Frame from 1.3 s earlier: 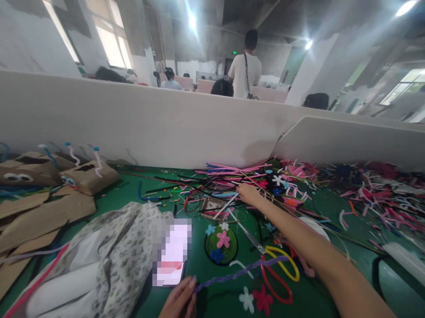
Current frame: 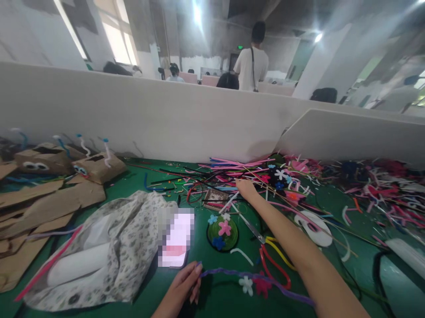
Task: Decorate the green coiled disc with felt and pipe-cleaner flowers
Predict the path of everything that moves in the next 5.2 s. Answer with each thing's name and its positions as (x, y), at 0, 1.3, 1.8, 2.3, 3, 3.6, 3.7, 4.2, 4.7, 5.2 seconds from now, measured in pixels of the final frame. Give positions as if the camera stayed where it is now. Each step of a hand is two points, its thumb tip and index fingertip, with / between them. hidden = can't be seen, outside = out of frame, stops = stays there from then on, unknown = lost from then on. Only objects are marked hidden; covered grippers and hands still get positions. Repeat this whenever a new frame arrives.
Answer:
hot-pink pipe cleaner: hidden (240, 232) outside (269, 312) (272, 249) (261, 251) (261, 250) (275, 261) (277, 259) (279, 263)
left hand: (202, 265)/(198, 283) (233, 219)/(230, 235) (256, 297)/outside (233, 275)/(226, 305) (226, 249)/(220, 268) (222, 245)/(220, 263) (224, 247)/(218, 264) (226, 256)/(219, 273) (225, 251)/(218, 270) (225, 253)/(215, 270)
right hand: (235, 191)/(236, 185) (263, 238)/(249, 231) outside/(247, 300) (255, 314)/(250, 310) (227, 256)/(230, 255) (227, 259)/(236, 258) (227, 259)/(238, 258) (230, 257)/(244, 259) (230, 260)/(242, 260) (231, 259)/(245, 264)

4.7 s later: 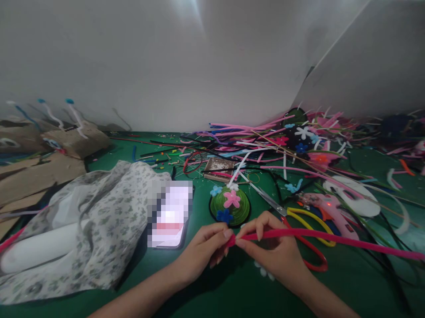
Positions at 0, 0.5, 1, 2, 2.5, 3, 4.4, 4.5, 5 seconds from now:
hot-pink pipe cleaner: (319, 236) (323, 242) (298, 268) (303, 266) (309, 258) (294, 267) (269, 276) (272, 275) (290, 276)
left hand: (232, 227)/(224, 251) (232, 229)/(219, 252) (239, 236)/(237, 255) (240, 236)/(237, 254) (238, 236)/(236, 257) (233, 232)/(233, 253) (229, 224)/(223, 242) (230, 225)/(222, 242) (232, 227)/(225, 248)
right hand: (240, 239)/(258, 239) (242, 237)/(264, 244) (248, 237)/(268, 257) (246, 237)/(270, 258) (245, 238)/(272, 253) (243, 240)/(263, 259) (237, 250)/(236, 239) (235, 250)/(234, 246) (234, 245)/(235, 247)

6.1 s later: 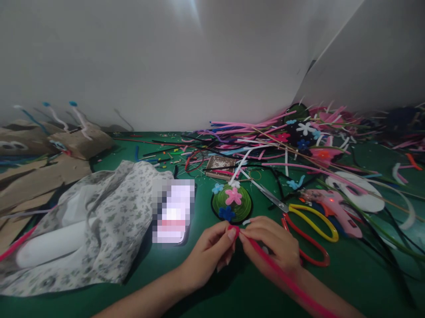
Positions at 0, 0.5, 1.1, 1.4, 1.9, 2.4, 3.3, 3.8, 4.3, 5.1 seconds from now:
hot-pink pipe cleaner: (282, 275) (285, 273) (269, 273) (287, 268) (301, 265) (294, 268) (302, 261) (292, 228) (303, 266) (313, 262)
left hand: (237, 228)/(232, 251) (235, 227)/(232, 247) (226, 220)/(228, 235) (231, 222)/(233, 239) (232, 223)/(234, 238) (234, 224)/(233, 242) (231, 221)/(228, 236) (231, 220)/(231, 237) (237, 230)/(229, 250) (238, 230)/(235, 256)
right hand: (247, 235)/(243, 239) (247, 234)/(240, 235) (235, 243)/(224, 220) (247, 231)/(235, 222) (242, 232)/(241, 229) (243, 231)/(238, 229) (238, 239)/(231, 237) (242, 230)/(242, 230) (246, 233)/(240, 236) (246, 233)/(244, 237)

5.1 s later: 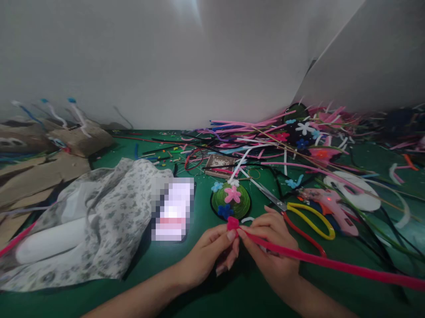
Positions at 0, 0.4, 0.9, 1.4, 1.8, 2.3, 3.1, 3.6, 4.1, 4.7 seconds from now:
hot-pink pipe cleaner: (309, 258) (280, 266) (298, 257) (293, 257) (269, 221) (286, 238) (282, 263) (261, 259) (267, 257) (265, 257)
left hand: (236, 228)/(234, 252) (229, 222)/(232, 244) (229, 217)/(232, 238) (229, 217)/(226, 240) (235, 239)/(213, 256) (230, 221)/(227, 242) (236, 231)/(230, 256) (229, 218)/(230, 239) (231, 219)/(231, 240) (233, 221)/(231, 235)
right hand: (244, 230)/(243, 234) (244, 240)/(229, 227) (244, 231)/(237, 228) (235, 236)/(230, 233) (235, 235)/(237, 237) (239, 230)/(237, 232) (244, 231)/(239, 233) (241, 236)/(230, 221) (237, 233)/(233, 231) (233, 239)/(234, 239)

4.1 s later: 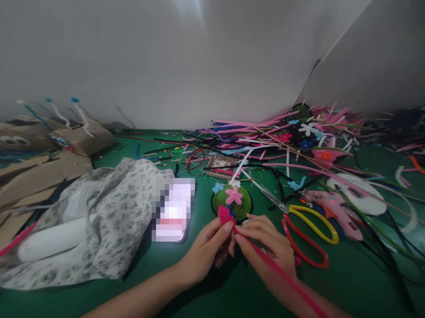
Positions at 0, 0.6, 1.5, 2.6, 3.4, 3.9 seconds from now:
hot-pink pipe cleaner: (269, 261) (267, 262) (261, 229) (248, 216) (216, 232) (220, 237)
left hand: (232, 222)/(232, 243) (234, 223)/(232, 237) (232, 225)/(228, 243) (237, 225)/(234, 240) (234, 224)/(232, 238) (241, 232)/(234, 247)
right hand: (239, 235)/(234, 234) (234, 241)/(235, 242) (241, 229)/(242, 234) (239, 230)/(243, 228) (245, 229)/(240, 229) (239, 234)/(235, 225)

